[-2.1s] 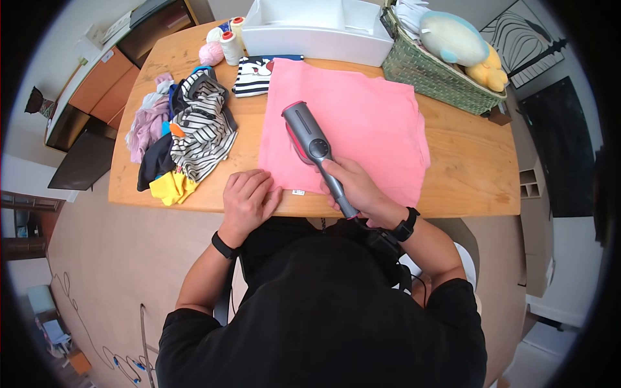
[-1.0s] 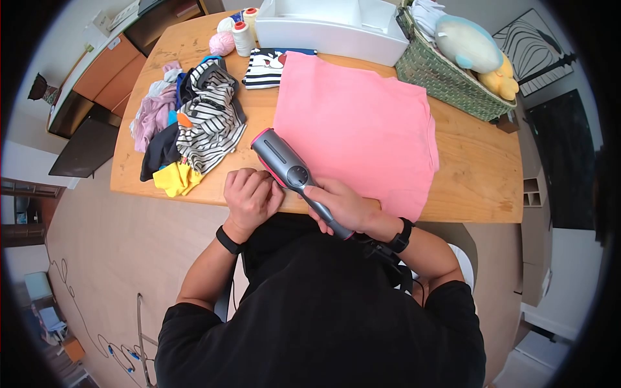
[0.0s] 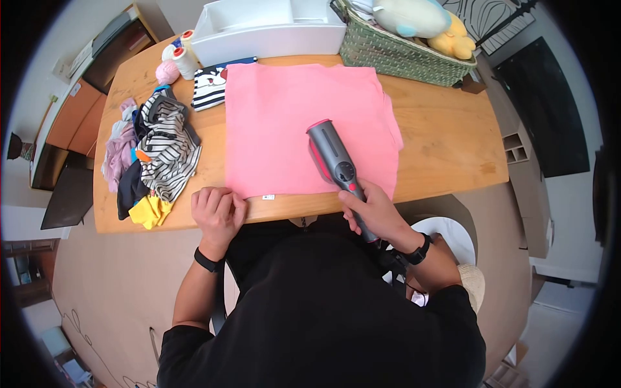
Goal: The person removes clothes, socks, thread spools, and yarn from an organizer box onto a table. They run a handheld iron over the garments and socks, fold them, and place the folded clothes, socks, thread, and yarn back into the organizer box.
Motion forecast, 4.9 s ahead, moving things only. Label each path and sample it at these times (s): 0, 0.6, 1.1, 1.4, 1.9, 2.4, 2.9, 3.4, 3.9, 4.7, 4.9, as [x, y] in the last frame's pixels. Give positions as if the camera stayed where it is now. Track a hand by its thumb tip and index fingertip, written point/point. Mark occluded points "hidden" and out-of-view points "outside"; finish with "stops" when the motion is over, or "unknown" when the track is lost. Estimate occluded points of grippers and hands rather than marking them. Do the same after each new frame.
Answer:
pink polo shirt: [307, 130] [307, 130] [307, 130] [307, 130] [307, 130] [307, 130] [307, 130] [307, 130] [307, 130] [317, 115] [322, 117]
gray and pink handheld iron: [341, 167] [411, 164] [399, 179] [406, 181] [451, 161] [428, 107] [430, 121] [446, 138] [460, 134] [454, 130] [454, 130]
left hand: [235, 194]/[233, 198] [235, 193]/[234, 199] [287, 195]/[285, 172] [327, 189]/[329, 159] [347, 134]/[342, 124] [377, 87]/[368, 86] [376, 87]/[368, 85] [376, 88]/[369, 85] [352, 117]/[353, 101] [291, 188]/[279, 135] [335, 216]/[342, 172]
right hand: [339, 193]/[341, 197] [399, 181]/[395, 190] [384, 200]/[383, 204] [388, 202]/[386, 205] [431, 179]/[421, 183] [412, 119]/[411, 134] [414, 136]/[411, 149] [433, 152]/[426, 162] [447, 152]/[456, 144] [362, 148]/[363, 117] [425, 139]/[438, 114]

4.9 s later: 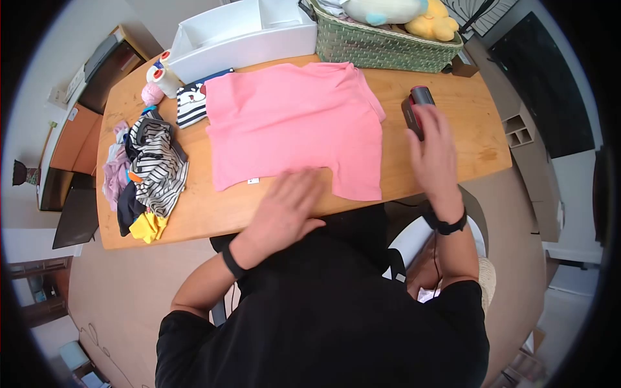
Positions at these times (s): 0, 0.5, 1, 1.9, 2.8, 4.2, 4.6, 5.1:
pink polo shirt: [295, 122] [295, 122] [295, 122] [295, 122] [295, 122] [302, 138] [300, 146] [298, 146]
gray and pink handheld iron: [423, 114] [433, 131] [376, 181] [372, 185] [410, 173] [442, 121] stops
left hand: [318, 221]/[319, 176] [339, 222]/[346, 190] [337, 219]/[343, 192] [336, 218]/[343, 192] [337, 217]/[343, 193] [237, 219]/[236, 202] [228, 224]/[232, 213] [215, 195]/[215, 188]
right hand: [407, 133]/[418, 104] [424, 144]/[437, 110] [378, 197]/[378, 155] [383, 202]/[378, 171] [415, 188]/[417, 160] [391, 203]/[374, 184] [386, 211]/[377, 199] [386, 148]/[376, 146]

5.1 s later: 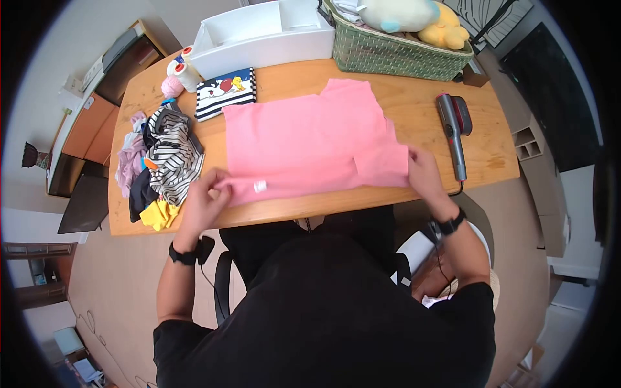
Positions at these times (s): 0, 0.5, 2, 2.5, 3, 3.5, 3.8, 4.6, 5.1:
pink polo shirt: [312, 144] [311, 142] [311, 148] [310, 151] [309, 152] [312, 152] [315, 152] [306, 167] [312, 168]
left hand: [229, 186]/[230, 179] [238, 175]/[227, 155] [230, 194]/[221, 181] [235, 197]/[221, 182] [233, 176]/[235, 164] [250, 121]/[256, 109] [246, 123]/[247, 120] [235, 174]/[236, 170] [235, 174]/[237, 170]
right hand: [397, 150]/[387, 148] [386, 140]/[382, 122] [395, 179]/[398, 186] [391, 168]/[397, 160] [372, 137]/[371, 125] [355, 92]/[365, 89] [362, 81]/[363, 77] [394, 176]/[384, 164] [386, 129]/[376, 122]

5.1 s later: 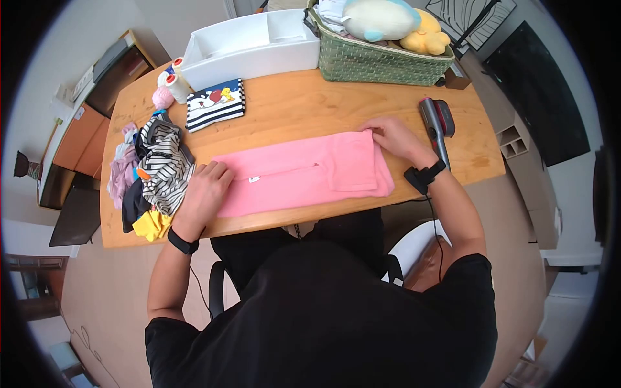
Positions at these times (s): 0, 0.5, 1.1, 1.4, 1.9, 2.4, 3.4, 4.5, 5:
pink polo shirt: [301, 175] [300, 173] [300, 173] [294, 173] [301, 173] [306, 171] [329, 157] [309, 179] [305, 158]
left hand: [227, 182]/[228, 179] [225, 184]/[226, 180] [220, 184]/[220, 181] [217, 186]/[219, 179] [248, 213]/[244, 184] [237, 200]/[233, 187] [302, 89]/[306, 89] [291, 242]/[305, 229] [287, 178]/[282, 165]
right hand: [371, 135]/[362, 129] [375, 132]/[374, 129] [373, 159]/[377, 149] [372, 166]/[375, 151] [362, 150]/[360, 132] [377, 143]/[381, 118] [384, 183]/[387, 167] [350, 236]/[340, 228] [330, 168]/[332, 158]

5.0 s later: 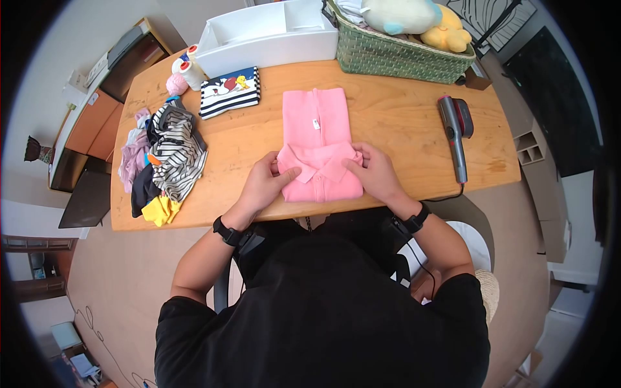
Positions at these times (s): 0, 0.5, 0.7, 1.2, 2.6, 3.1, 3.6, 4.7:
left hand: [299, 169]/[295, 156] [301, 168]/[294, 145] [299, 170]/[294, 149] [293, 194]/[275, 152] [354, 153]/[346, 135] [353, 154]/[344, 139] [350, 156]/[348, 140] [329, 151]/[327, 128]
right hand: [344, 162]/[346, 151] [345, 159]/[348, 144] [346, 162]/[350, 147] [358, 190]/[362, 160] [363, 162]/[364, 158] [358, 164]/[364, 153] [357, 167]/[364, 153] [366, 154]/[369, 148]

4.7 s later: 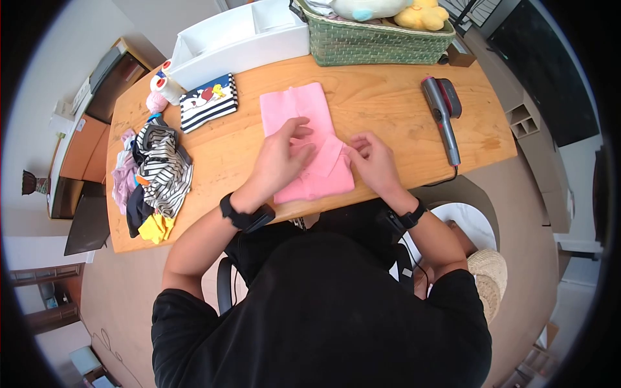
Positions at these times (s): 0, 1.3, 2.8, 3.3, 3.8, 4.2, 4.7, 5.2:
pink polo shirt: [309, 150] [302, 147] [299, 164] [298, 155] [293, 146] stops
left hand: [310, 150]/[305, 126] [284, 158]/[272, 138] [280, 217]/[287, 194] [266, 163]/[269, 163] [263, 153]/[260, 155] [265, 158]/[265, 161] [261, 164]/[247, 150] [312, 168]/[278, 114]
right hand: [349, 148]/[352, 141] [343, 149]/[339, 138] [344, 211]/[326, 188] [329, 153]/[328, 143] [330, 136]/[337, 131] [321, 138]/[324, 142] [327, 139]/[336, 136] [291, 147]/[291, 108]

